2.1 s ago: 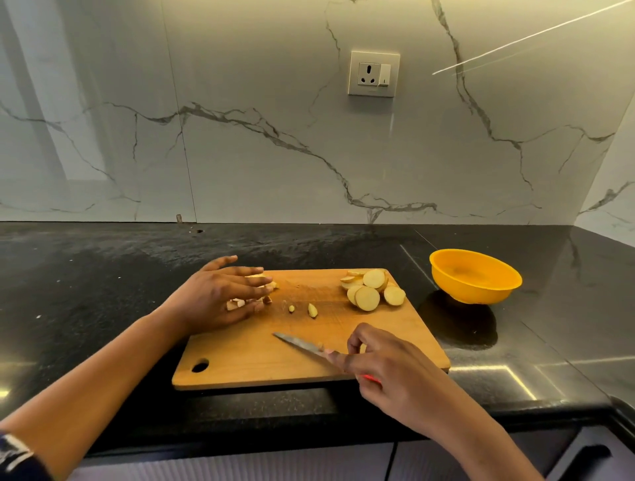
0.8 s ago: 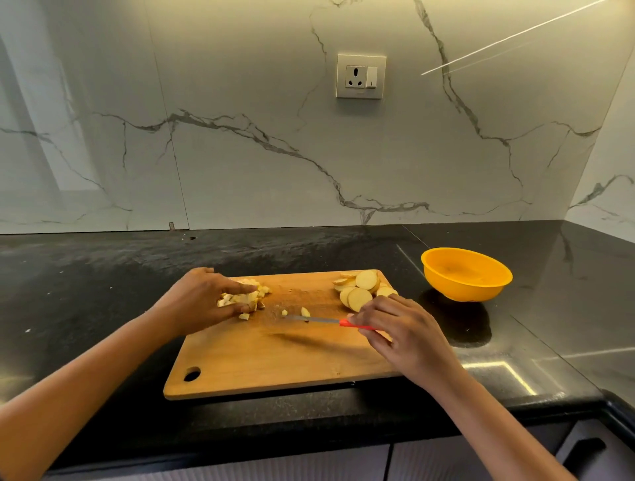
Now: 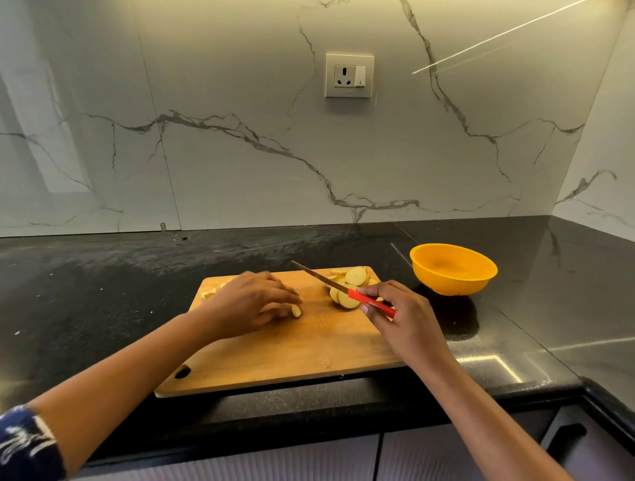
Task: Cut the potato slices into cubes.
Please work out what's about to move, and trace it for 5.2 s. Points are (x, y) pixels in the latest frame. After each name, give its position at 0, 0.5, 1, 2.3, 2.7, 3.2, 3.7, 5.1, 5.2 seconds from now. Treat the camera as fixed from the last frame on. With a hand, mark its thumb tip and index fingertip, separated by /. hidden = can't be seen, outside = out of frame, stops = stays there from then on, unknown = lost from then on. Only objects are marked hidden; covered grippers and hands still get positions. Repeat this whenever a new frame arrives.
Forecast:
red-handled knife: (346, 291) (339, 309) (314, 330) (328, 340) (313, 329) (322, 346) (336, 342) (345, 278) (356, 268)
potato strip: (296, 310) (292, 313) (289, 310) (285, 309) (281, 309) (273, 309) hidden hidden hidden
left hand: (287, 310)/(301, 300) (291, 312)/(294, 304) (292, 331)/(302, 302) (281, 335)/(299, 310) (281, 338)/(300, 310) (280, 325)/(285, 311) (272, 320)/(293, 299) (256, 327)/(269, 287) (250, 294)/(253, 260)
right hand: (359, 307)/(357, 287) (348, 337)/(342, 303) (314, 367)/(307, 321) (331, 358)/(318, 319) (321, 384)/(313, 340) (351, 423)/(327, 370) (372, 420)/(340, 365) (356, 300)/(349, 265) (364, 291)/(359, 258)

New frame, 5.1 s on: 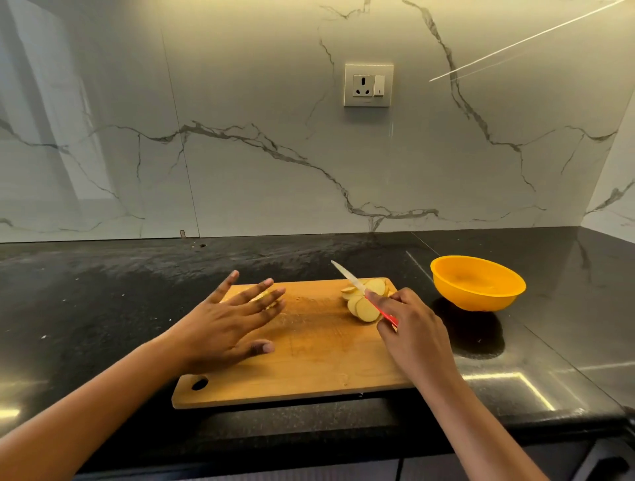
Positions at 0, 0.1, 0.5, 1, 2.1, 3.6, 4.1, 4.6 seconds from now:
red-handled knife: (364, 291) (375, 281) (387, 264) (384, 265) (330, 339) (317, 337) (340, 368) (319, 345)
small potato slice: hidden hidden (354, 286) (322, 291) (304, 326) stops
left hand: (273, 339)/(286, 298) (268, 305)/(271, 271) (361, 284)/(351, 274) (324, 283)/(330, 273) (292, 349)/(310, 325) (294, 351)/(314, 327) (292, 348)/(311, 329) (291, 347)/(308, 330)
right hand: (375, 314)/(368, 278) (383, 305)/(378, 270) (390, 281)/(390, 251) (389, 282)/(387, 251) (333, 373)/(327, 336) (320, 352)/(311, 306) (351, 435)/(346, 396) (326, 435)/(322, 372)

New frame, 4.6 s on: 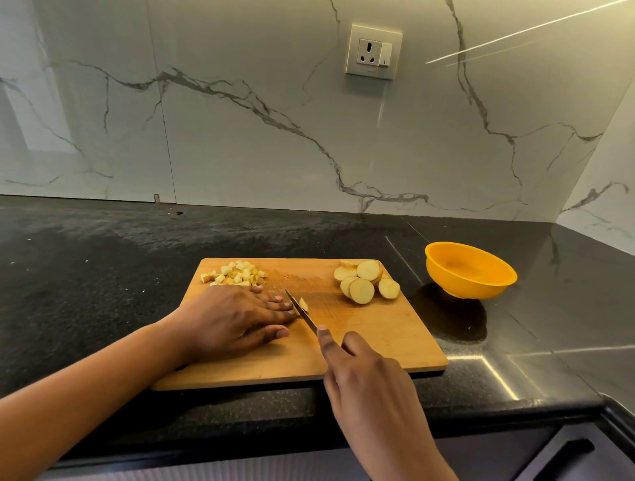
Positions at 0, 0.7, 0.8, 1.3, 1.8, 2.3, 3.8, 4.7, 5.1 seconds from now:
red-handled knife: (313, 326) (335, 358) (347, 358) (332, 261) (344, 265) (347, 267) (303, 338) (296, 337) (292, 337)
left hand: (285, 328)/(300, 310) (287, 324)/(297, 314) (286, 320)/(293, 317) (304, 309)/(312, 288) (296, 307)/(301, 300) (289, 303)/(300, 271) (267, 325)/(273, 317) stops
right hand: (316, 420)/(314, 355) (347, 427)/(331, 386) (358, 430)/(350, 387) (336, 272)/(334, 243) (349, 274)/(350, 249) (352, 274)/(356, 247) (298, 360)/(293, 310) (298, 403)/(296, 352) (290, 405)/(288, 352)

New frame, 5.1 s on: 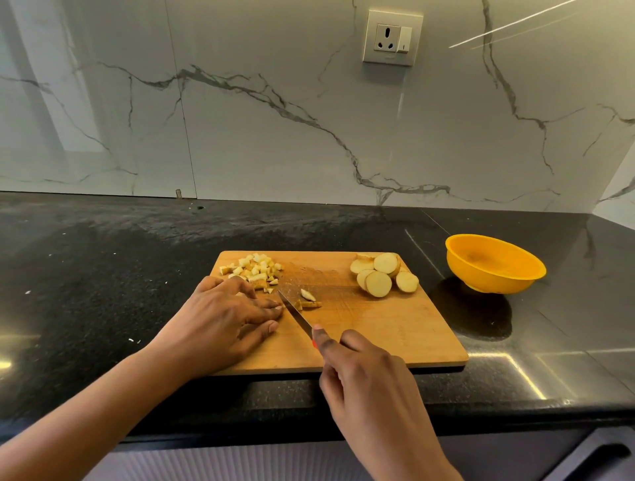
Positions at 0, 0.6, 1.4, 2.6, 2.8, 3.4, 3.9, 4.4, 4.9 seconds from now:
red-handled knife: (308, 328) (309, 337) (352, 268) (363, 271) (363, 285) (342, 315) (343, 328) (333, 314) (331, 302)
left hand: (278, 319)/(287, 310) (270, 313)/(274, 307) (305, 301)/(302, 294) (312, 292)/(317, 283) (309, 294)/(314, 285) stops
right hand: (305, 396)/(304, 344) (314, 358)/(300, 305) (359, 277)/(357, 248) (367, 278)/(368, 248) (366, 294)/(361, 259) (342, 324)/(340, 278) (344, 344)/(338, 295) (331, 325)/(329, 280) (331, 310)/(328, 272)

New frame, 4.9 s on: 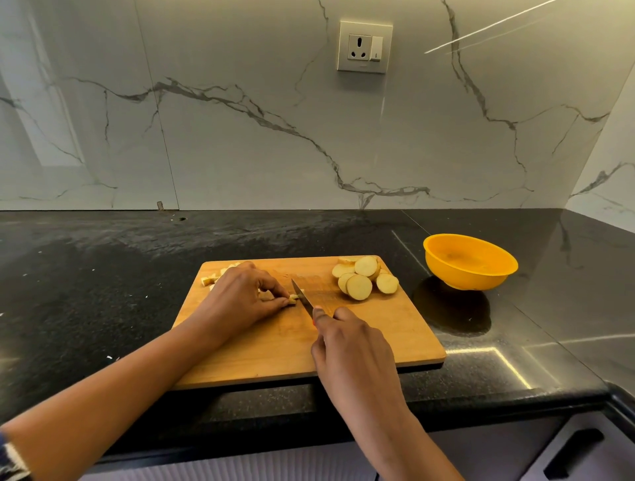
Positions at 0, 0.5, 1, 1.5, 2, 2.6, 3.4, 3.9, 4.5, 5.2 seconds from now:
red-handled knife: (310, 307) (303, 306) (309, 307) (310, 318) (311, 312) (293, 305) (326, 311) (331, 303) (333, 296) (333, 297)
left hand: (291, 298)/(292, 290) (291, 298)/(293, 291) (290, 298)/(292, 290) (291, 295)/(289, 290) (290, 295)/(287, 291) (288, 293)/(285, 291) (271, 282)/(275, 277) (295, 283)/(291, 274) (286, 280)/(280, 279) (276, 266)/(296, 244)
right hand: (309, 315)/(307, 278) (301, 314)/(299, 279) (310, 309)/(307, 277) (319, 336)/(308, 288) (312, 315)/(306, 277) (294, 320)/(289, 287) (345, 366)/(322, 320) (348, 347)/(331, 307) (347, 347)/(336, 304) (344, 343)/(336, 303)

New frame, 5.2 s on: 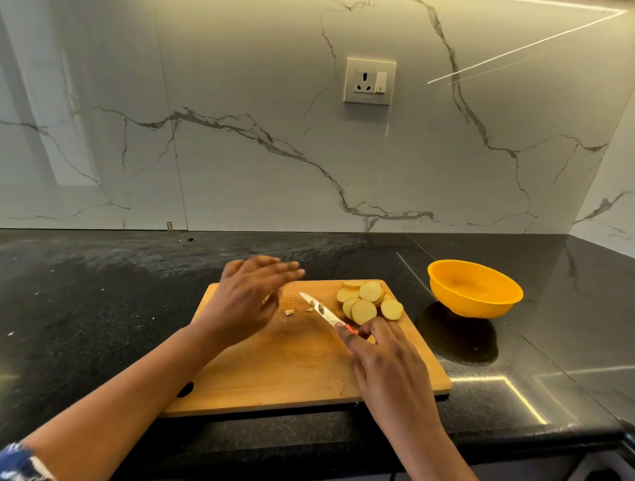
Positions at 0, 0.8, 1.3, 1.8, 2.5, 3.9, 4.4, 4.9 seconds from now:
red-handled knife: (337, 322) (355, 278) (360, 282) (372, 282) (393, 273) (352, 335) (336, 332) (329, 334)
large round potato slice: hidden hidden hidden hidden (353, 285) (315, 322) (301, 324) (300, 324)
left hand: (282, 290)/(302, 269) (313, 315)/(320, 305) (263, 291)/(262, 290) (269, 295)/(272, 286) (351, 289)/(364, 275) (291, 336)/(310, 320) (284, 335)/(300, 321) (292, 334)/(301, 335)
right hand: (349, 370)/(340, 329) (362, 293)/(360, 264) (368, 294)/(368, 267) (378, 294)/(382, 267) (395, 283)/(403, 261) (354, 339)/(349, 304) (338, 338)/(331, 301) (331, 346)/(320, 304)

